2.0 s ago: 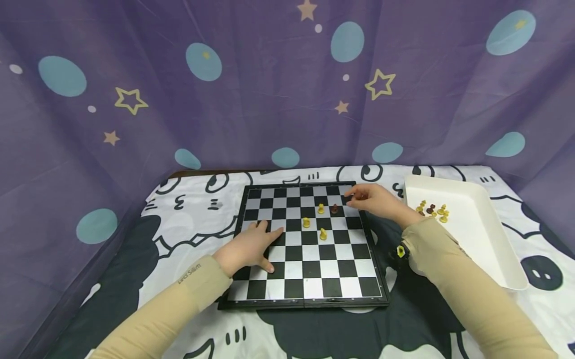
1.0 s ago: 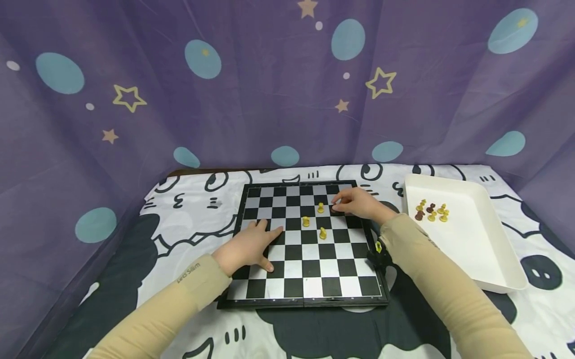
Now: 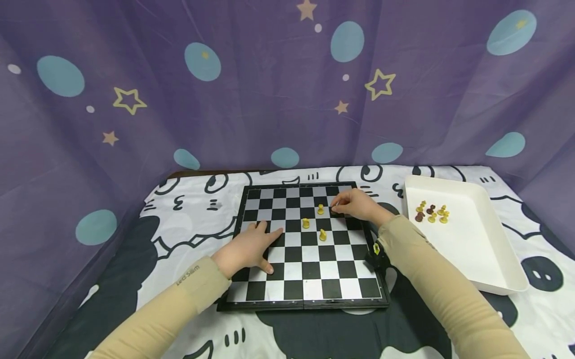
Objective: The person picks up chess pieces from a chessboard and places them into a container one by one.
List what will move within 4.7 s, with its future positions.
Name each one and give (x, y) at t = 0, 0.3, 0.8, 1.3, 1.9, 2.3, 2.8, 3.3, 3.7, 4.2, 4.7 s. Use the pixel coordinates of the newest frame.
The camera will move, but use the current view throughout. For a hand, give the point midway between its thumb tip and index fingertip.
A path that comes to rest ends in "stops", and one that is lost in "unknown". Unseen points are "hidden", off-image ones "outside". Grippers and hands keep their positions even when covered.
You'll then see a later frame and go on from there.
dark brown chess piece: (334, 210) (334, 210) (334, 210) (335, 212) (336, 220) (341, 225) (356, 232) (377, 230) (404, 211) (435, 197) (449, 200)
right hand: (325, 209) (326, 209) (326, 207) (328, 210) (329, 217) (333, 222) (348, 229) (371, 226) (398, 207) (429, 192) (443, 195)

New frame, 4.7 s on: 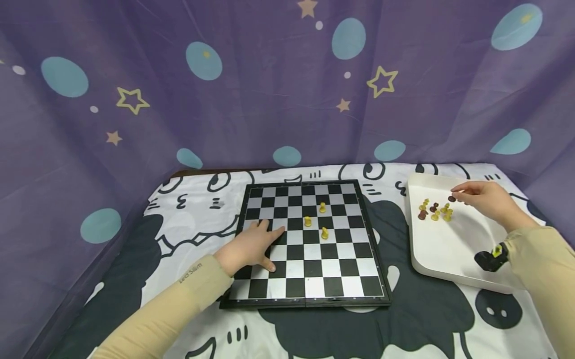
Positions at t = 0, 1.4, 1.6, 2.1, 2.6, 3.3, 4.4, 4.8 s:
right hand: (446, 193) (449, 204) (447, 206) (447, 206) (450, 202) (441, 192) (402, 197) (381, 201)

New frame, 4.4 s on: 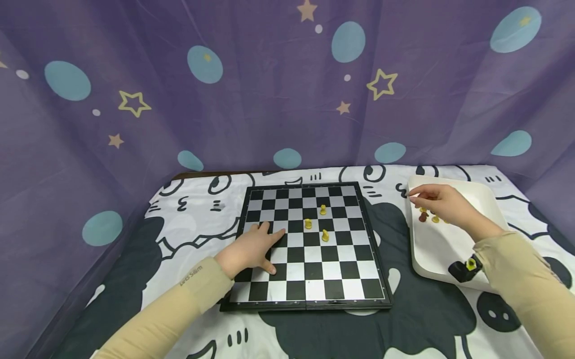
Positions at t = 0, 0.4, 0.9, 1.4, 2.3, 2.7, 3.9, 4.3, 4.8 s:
right hand: (402, 199) (382, 203) (362, 202) (338, 201) (317, 206) (315, 207) (314, 210) (316, 205) (319, 203)

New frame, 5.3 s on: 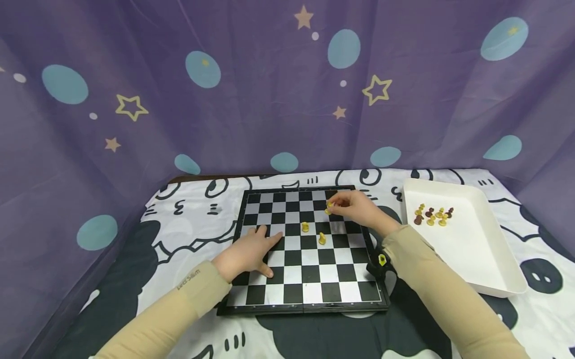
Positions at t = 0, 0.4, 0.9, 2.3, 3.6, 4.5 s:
yellow chess piece: (329, 209) (332, 217) (346, 223) (429, 189) (448, 214) (452, 219)
right hand: (321, 208) (324, 216) (338, 222) (422, 189) (446, 209) (447, 218)

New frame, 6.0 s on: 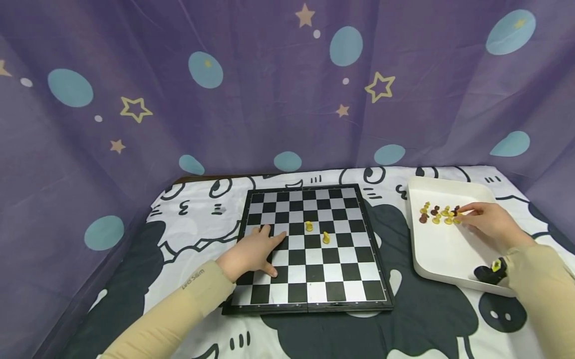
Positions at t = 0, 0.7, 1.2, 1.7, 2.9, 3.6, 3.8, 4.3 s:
right hand: (453, 216) (445, 200) (424, 195) (396, 202) (337, 223) (319, 233) (317, 235) (316, 238)

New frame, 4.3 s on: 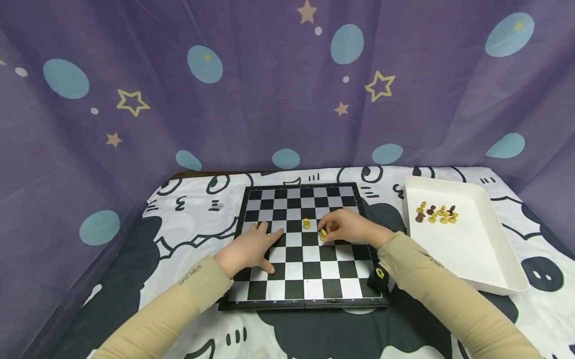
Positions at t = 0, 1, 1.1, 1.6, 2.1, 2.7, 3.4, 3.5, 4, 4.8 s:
yellow chess piece: (323, 235) (323, 234) (323, 234) (322, 232) (328, 233) (343, 233) (361, 226) (364, 224) (386, 212) (436, 191)
right hand: (313, 236) (313, 239) (313, 239) (312, 234) (318, 235) (333, 234) (351, 228) (355, 227) (377, 216) (425, 193)

